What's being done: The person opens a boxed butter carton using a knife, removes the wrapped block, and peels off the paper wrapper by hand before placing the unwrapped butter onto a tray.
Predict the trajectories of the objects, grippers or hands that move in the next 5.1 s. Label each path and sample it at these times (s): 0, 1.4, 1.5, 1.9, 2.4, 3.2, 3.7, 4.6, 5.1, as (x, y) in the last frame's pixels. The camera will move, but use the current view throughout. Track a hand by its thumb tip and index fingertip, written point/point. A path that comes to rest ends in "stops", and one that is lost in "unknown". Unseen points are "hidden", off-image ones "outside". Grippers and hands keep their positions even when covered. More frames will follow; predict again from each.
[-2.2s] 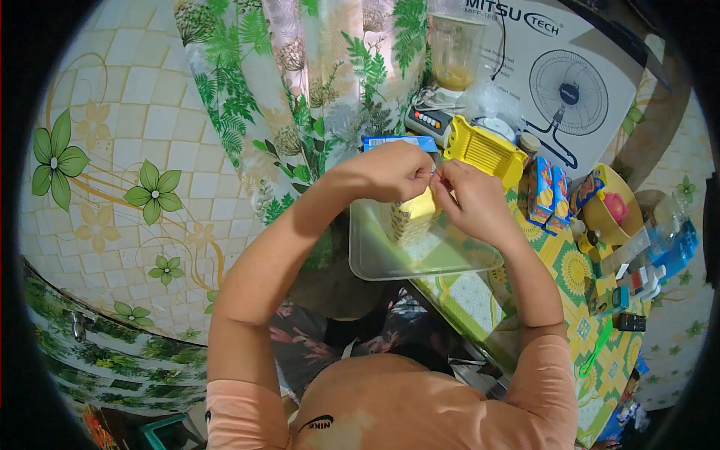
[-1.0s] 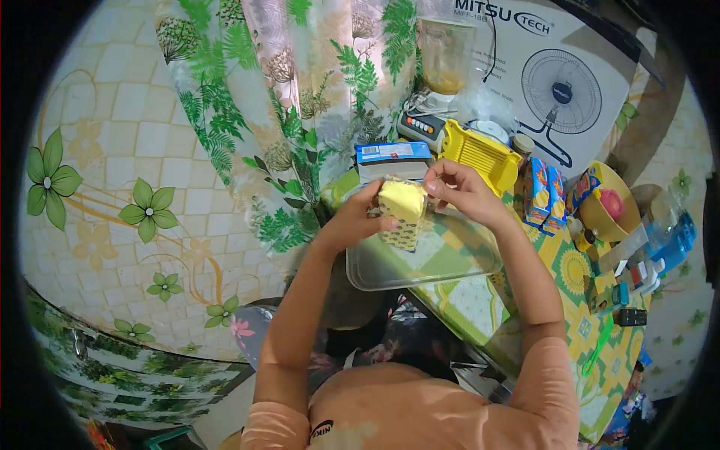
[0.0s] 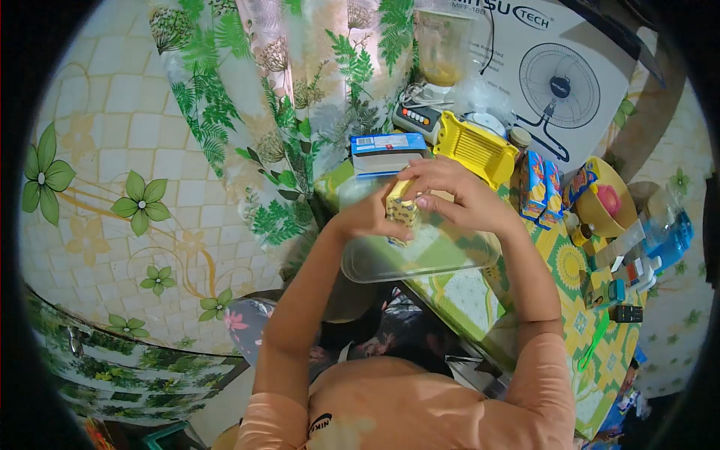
yellow butter block in printed wrapper: (401, 210) (416, 200) (416, 200) (414, 199) (417, 198) (410, 203) (411, 203) (384, 190) (357, 193)
kitchen knife with wooden handle: hidden hidden (377, 201) (363, 212) (389, 214) (395, 214) (398, 213) (417, 219) (389, 215)
left hand: (412, 239)/(415, 178) (373, 208)/(369, 197) (362, 215)/(357, 203) (338, 263)/(340, 232) (354, 278)/(357, 244) (382, 272)/(382, 233) (385, 268)/(384, 232) (394, 258)/(395, 225) (371, 246)/(373, 231)
right hand: (421, 205)/(410, 197) (432, 168)/(437, 166) (432, 168)/(440, 166) (433, 166)/(441, 166) (433, 165)/(440, 165) (423, 174)/(428, 170) (425, 169)/(429, 167) (432, 154)/(434, 151) (417, 180)/(421, 179)

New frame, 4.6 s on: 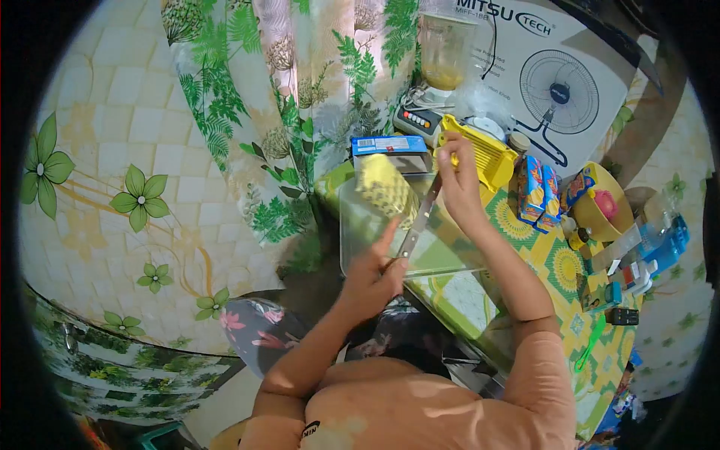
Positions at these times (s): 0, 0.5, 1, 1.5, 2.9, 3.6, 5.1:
yellow butter block in printed wrapper: (388, 190) (360, 193) (360, 193) (360, 193) (425, 198) (426, 201) (412, 211)
kitchen knife with wooden handle: (420, 219) (390, 215) (338, 216) (315, 228) (343, 218) (376, 201) (403, 176)
left hand: (397, 258)/(397, 225) (372, 246)/(374, 231) (315, 273)/(309, 235) (294, 287)/(288, 250) (325, 275)/(319, 241) (366, 235)/(367, 215) (406, 178)/(395, 184)
right hand: (434, 156)/(437, 153) (419, 182)/(422, 181) (442, 174)/(445, 175) (422, 157)/(426, 155) (412, 230)/(433, 167) (410, 235)/(428, 179) (409, 242)/(417, 191)

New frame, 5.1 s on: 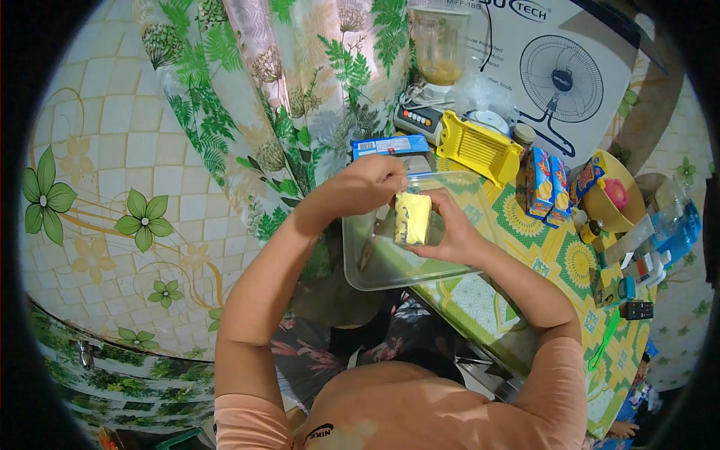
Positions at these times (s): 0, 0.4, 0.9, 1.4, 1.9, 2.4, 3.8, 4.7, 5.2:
yellow butter block in printed wrapper: (412, 218) (423, 200) (427, 211) (431, 215) (429, 217) (430, 216) (424, 225) (425, 214) (416, 212)
left hand: (404, 183)/(394, 189) (417, 190)/(415, 164) (423, 228)/(423, 184) (425, 235)/(429, 192) (422, 240)/(434, 196) (426, 234)/(435, 191) (435, 193)/(427, 196) (428, 177)/(428, 186) (403, 162)/(403, 172)
right hand: (413, 248)/(418, 195) (411, 234)/(434, 182) (449, 184)/(443, 174) (455, 181)/(454, 191) (453, 193)/(455, 192) (456, 194)/(460, 191) (446, 185)/(450, 191) (419, 235)/(438, 173) (419, 232)/(432, 197)

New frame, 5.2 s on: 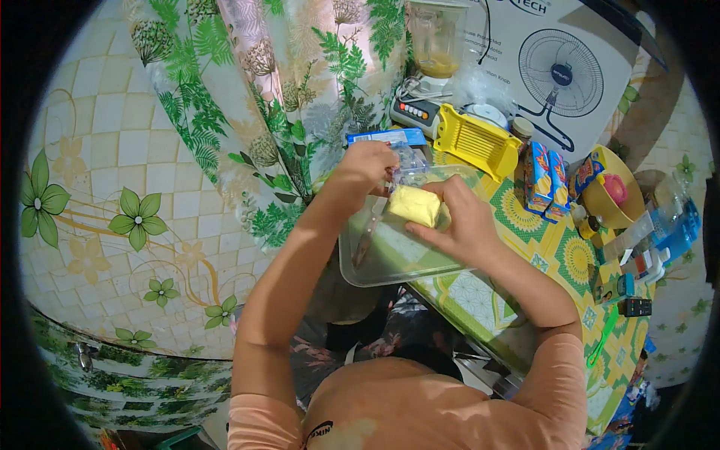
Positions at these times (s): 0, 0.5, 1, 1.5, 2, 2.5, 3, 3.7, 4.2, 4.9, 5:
yellow butter block in printed wrapper: (413, 207) (424, 193) (433, 186) (439, 185) (435, 193) (425, 203) (399, 206) (421, 196) (433, 216) (443, 219) (446, 220)
left hand: (399, 156)/(399, 166) (364, 181)/(365, 188) (395, 201)/(395, 167) (390, 199)/(399, 181) (378, 218)/(392, 198) (437, 243)/(382, 184) (409, 237)/(396, 184) (415, 219)/(417, 158) (417, 213)/(421, 194) (415, 233)/(404, 211) (423, 229)/(415, 199)
right hand: (415, 227)/(428, 191) (424, 207)/(439, 173) (435, 189)/(451, 160) (443, 188)/(448, 153) (438, 194)/(445, 160) (423, 212)/(444, 158) (432, 219)/(425, 177) (449, 203)/(453, 198) (456, 208)/(460, 203) stops

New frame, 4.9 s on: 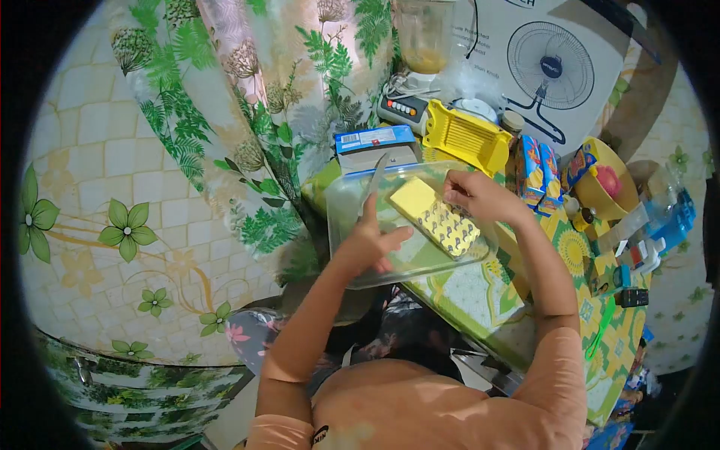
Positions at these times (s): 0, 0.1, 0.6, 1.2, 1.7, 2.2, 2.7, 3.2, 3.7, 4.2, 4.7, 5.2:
yellow butter block in printed wrapper: (434, 217) (437, 218) (444, 228) (442, 228) (441, 226) (437, 225) (435, 224) (434, 225) (411, 222) stops
kitchen knife with wooden handle: (368, 197) (368, 197) (368, 197) (368, 197) (368, 197) (368, 197) (368, 197) (358, 213) (333, 220) (361, 258) (361, 251) (383, 246)
left hand: (407, 233)/(394, 210) (414, 228)/(405, 198) (435, 210)/(431, 205) (441, 221)/(434, 222) (440, 220)/(433, 228) (410, 208)/(403, 188) (306, 207)/(355, 198) (361, 240)/(349, 221) (337, 251)/(329, 236) (353, 304)/(345, 278) (362, 295)/(356, 272) (369, 300)/(362, 269)
right hand: (446, 196)/(453, 193) (445, 200)/(451, 196) (437, 188)/(446, 192) (435, 174)/(446, 177) (436, 171)/(445, 172) (432, 183)/(440, 190) (443, 220)/(438, 207) (432, 207)/(438, 207) (414, 195)/(416, 197) (424, 216)/(426, 208) (419, 216)/(429, 214) (418, 219)/(423, 215)

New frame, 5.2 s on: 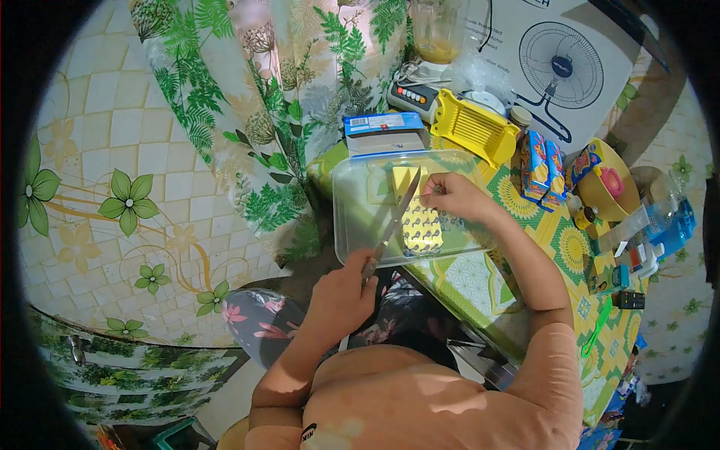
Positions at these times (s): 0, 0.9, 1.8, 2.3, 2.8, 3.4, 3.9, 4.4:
kitchen knife with wooden handle: (393, 223) (401, 227) (399, 226) (395, 224) (398, 225) (400, 222) (373, 204) (365, 197)
left hand: (372, 280)/(368, 249) (387, 282)/(382, 249) (384, 282)/(382, 248) (379, 277)/(377, 241) (384, 274)/(381, 240) (389, 263)/(386, 229) (373, 255)/(363, 220) (362, 233)/(355, 208)

